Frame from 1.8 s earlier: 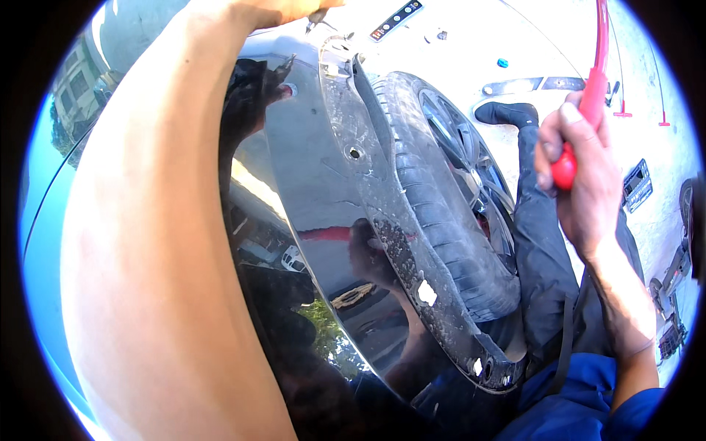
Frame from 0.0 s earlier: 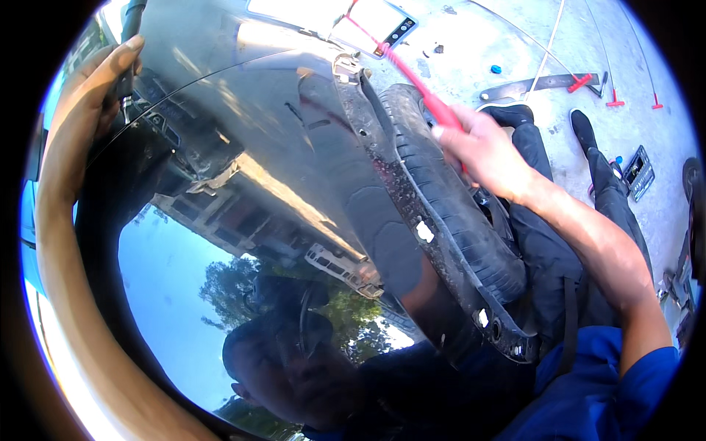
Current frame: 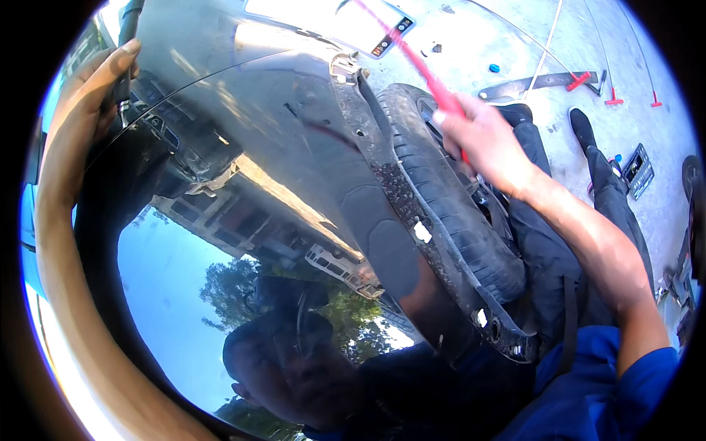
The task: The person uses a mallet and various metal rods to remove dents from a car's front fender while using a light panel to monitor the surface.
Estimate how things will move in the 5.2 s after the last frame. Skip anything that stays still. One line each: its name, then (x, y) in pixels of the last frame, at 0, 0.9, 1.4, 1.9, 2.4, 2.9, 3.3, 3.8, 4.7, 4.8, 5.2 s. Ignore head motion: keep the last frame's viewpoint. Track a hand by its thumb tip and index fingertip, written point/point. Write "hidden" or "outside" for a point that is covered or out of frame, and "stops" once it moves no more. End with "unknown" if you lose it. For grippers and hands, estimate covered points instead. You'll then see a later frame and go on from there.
red-handled dent hammer: (419, 66) (430, 59) (416, 82) (438, 73) (469, 54) (428, 70) (436, 56) (439, 49) (437, 59) (402, 79) (436, 57)
black metal-tipped tap-down pen: (126, 57) (138, 52) (139, 51) (132, 54) (144, 47) (139, 51) (139, 56) (148, 44) (133, 54) (137, 54) (141, 49)
left hand: (149, 41)/(138, 70) (149, 39)/(139, 78) (148, 42)/(140, 77) (145, 44)/(138, 77) (152, 40)/(145, 73) (151, 41)/(140, 76) (151, 40)/(138, 84) (156, 35)/(144, 74) (145, 53)/(135, 79) (149, 48)/(139, 74) (149, 46)/(140, 74)
right hand: (444, 116)/(449, 127) (443, 113)/(443, 119) (444, 124)/(447, 131) (451, 122)/(449, 127) (462, 109)/(461, 118) (450, 124)/(451, 131) (436, 111)/(437, 116) (436, 102)/(437, 112) (437, 115)/(437, 122) (431, 124)/(435, 129) (438, 111)/(440, 119)

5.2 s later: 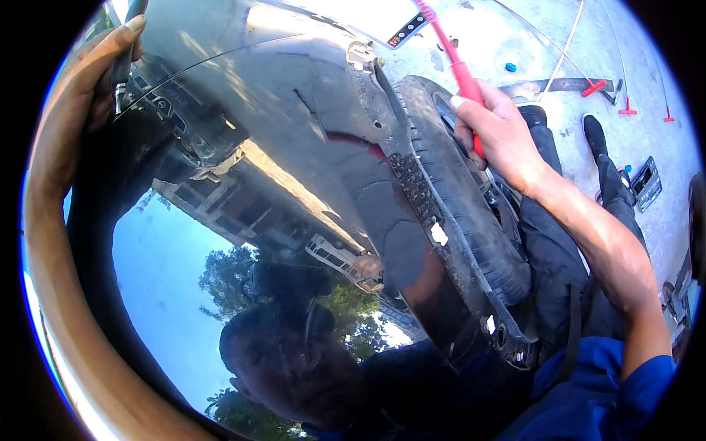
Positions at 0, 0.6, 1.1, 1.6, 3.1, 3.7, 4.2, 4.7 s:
red-handled dent hammer: (450, 51) (452, 51) (449, 50) (436, 60) (455, 92) (432, 89) (436, 97) (464, 95)
black metal-tipped tap-down pen: (127, 42) (122, 48) (130, 41) (120, 52) (123, 53) (120, 57) (124, 53) (118, 56)
left hand: (135, 38)/(127, 68) (128, 32)/(125, 68) (139, 31)/(127, 68) (133, 41)/(122, 76) (106, 52)/(112, 61) (99, 60)/(110, 44) (102, 59)/(115, 40) (102, 62)/(106, 58)
right hand: (450, 109)/(451, 117) (448, 110)/(450, 118) (447, 112)/(447, 119) (449, 115)/(452, 124) (475, 150)/(473, 154) (461, 155)/(458, 152) (472, 152)/(470, 153) (478, 152)/(476, 156)

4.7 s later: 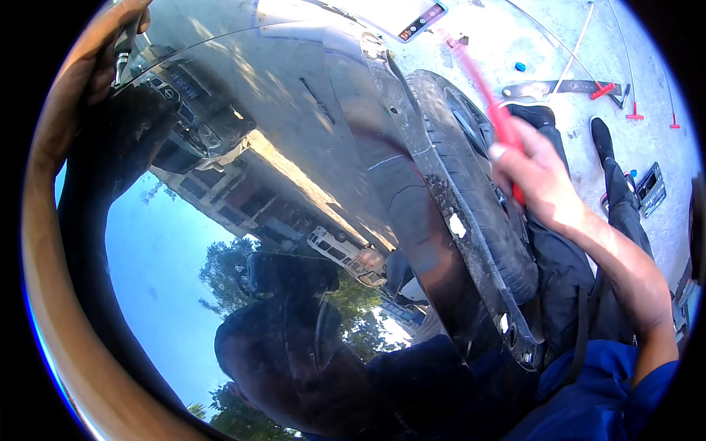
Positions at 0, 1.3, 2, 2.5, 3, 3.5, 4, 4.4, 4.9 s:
red-handled dent hammer: (482, 86) (501, 81) (482, 71) (479, 70) (473, 71) (456, 95) (454, 90) (409, 22) (421, 47)
black metal-tipped tap-down pen: (128, 33) (130, 30) (138, 26) (140, 28) (142, 25) (145, 22) (143, 18) (151, 26) (143, 24)
left hand: (112, 36)/(116, 36) (118, 43)/(120, 23) (137, 18)/(131, 49) (146, 5)/(141, 41) outside/(164, 15) (159, 0)/(144, 48) outside/(142, 43) (147, 19)/(167, 7) (151, 2)/(149, 31)
right hand: (495, 144)/(492, 149) (501, 155)/(499, 159) (493, 146)/(492, 152) (491, 139)/(485, 139) (494, 148)/(489, 142) (488, 168)/(496, 171) (488, 156)/(494, 161) (469, 92)/(476, 95) (477, 109)/(484, 114)

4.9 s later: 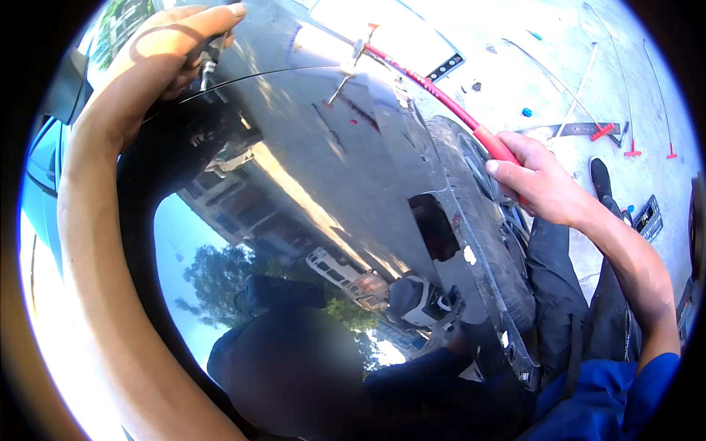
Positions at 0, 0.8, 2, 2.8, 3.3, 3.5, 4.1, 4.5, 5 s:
red-handled dent hammer: (450, 105) (463, 103) (456, 116) (455, 113) (454, 115) (461, 107) (454, 117) (459, 112) (466, 110)
black metal-tipped tap-down pen: (216, 35) (213, 38) (210, 45) (211, 45) (211, 45) (211, 44) (210, 48) stops
left hand: (231, 17)/(217, 44) (237, 14)/(212, 50) (228, 20)/(210, 50) (224, 23)/(214, 47) (210, 28)/(200, 54) (223, 20)/(207, 50) (231, 18)/(219, 48) (236, 7)/(228, 46) outside/(242, 43)
right hand: (491, 161)/(496, 165) (495, 164)/(494, 164) (492, 169)/(490, 167) (488, 176)/(487, 175) (490, 172)/(489, 171) (489, 171)/(489, 171) (487, 178)/(488, 178) (489, 177)/(492, 178) (497, 174)/(497, 176)

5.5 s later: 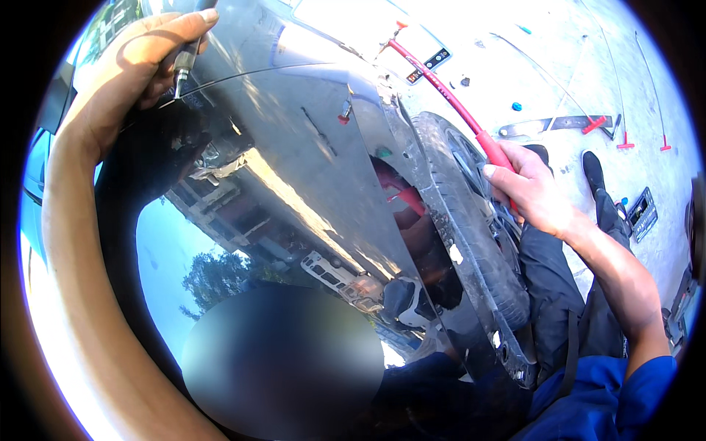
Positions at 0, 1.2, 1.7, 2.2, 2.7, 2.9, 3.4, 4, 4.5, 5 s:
red-handled dent hammer: (457, 107) (454, 72) (432, 99) (440, 88) (447, 81) (437, 96) (432, 103) (433, 98) (450, 83) (449, 82)
left hand: (211, 19)/(187, 55) (214, 12)/(191, 52) (209, 18)/(186, 55) (201, 22)/(184, 55) (198, 20)/(188, 50) (201, 22)/(189, 52) (204, 22)/(185, 58) (204, 18)/(190, 50) (175, 34)/(175, 57) (187, 29)/(185, 45)
right hand: (487, 169)/(488, 172) (480, 145)/(479, 147) (466, 160)/(468, 161) (467, 158)/(467, 159) (471, 154)/(467, 150) (471, 160)/(467, 154) (468, 164)/(470, 164) (477, 146)/(477, 146) stops

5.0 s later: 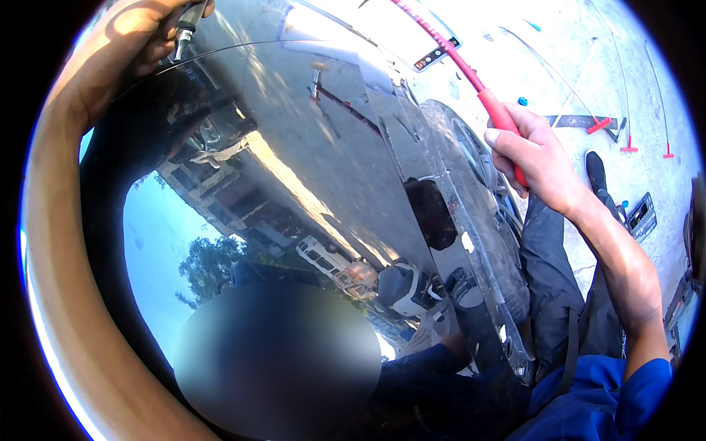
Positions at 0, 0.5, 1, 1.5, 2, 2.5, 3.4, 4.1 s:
red-handled dent hammer: (463, 67) (451, 80) (447, 88) (463, 70) (459, 68) (449, 75) (464, 57) (459, 77)
black metal-tipped tap-down pen: (190, 18) (188, 18) (189, 18) (190, 15) (190, 14) (194, 10) (197, 1) (206, 1)
left hand: outside/(188, 20) outside/(213, 10) outside/(206, 16) outside/(191, 24) outside/(189, 23) outside/(192, 25) outside/(192, 26) outside/(208, 24)
right hand: (487, 136)/(484, 135) (484, 149)/(478, 146) (482, 157)/(477, 153) (487, 144)/(485, 146) (487, 139)/(482, 134) (480, 150)/(482, 152) (488, 142)/(485, 139) (485, 153)/(486, 152)

